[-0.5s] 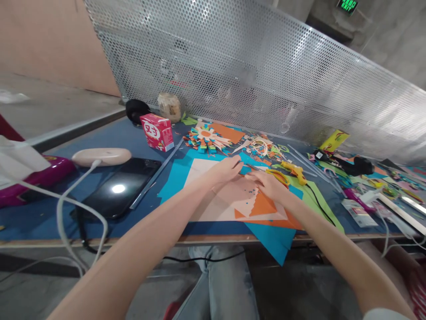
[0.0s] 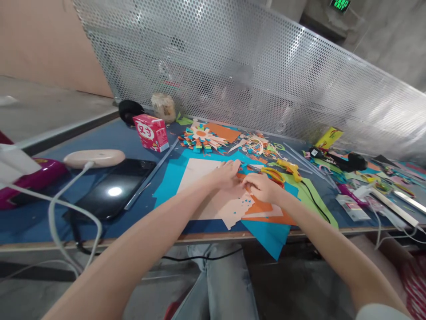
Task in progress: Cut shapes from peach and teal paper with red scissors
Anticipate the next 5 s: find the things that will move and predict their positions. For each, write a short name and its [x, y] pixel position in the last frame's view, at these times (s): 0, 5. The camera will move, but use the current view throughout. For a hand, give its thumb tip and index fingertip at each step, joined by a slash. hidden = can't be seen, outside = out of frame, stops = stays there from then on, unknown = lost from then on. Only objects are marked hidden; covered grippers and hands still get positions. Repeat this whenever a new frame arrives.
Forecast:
small peach paper piece with scalloped edge: [236, 205] [235, 183]
red scissors: [261, 172] [264, 181]
left hand: [239, 178]/[239, 173] [221, 147]/[224, 155]
right hand: [251, 188]/[244, 190] [244, 177]/[245, 169]

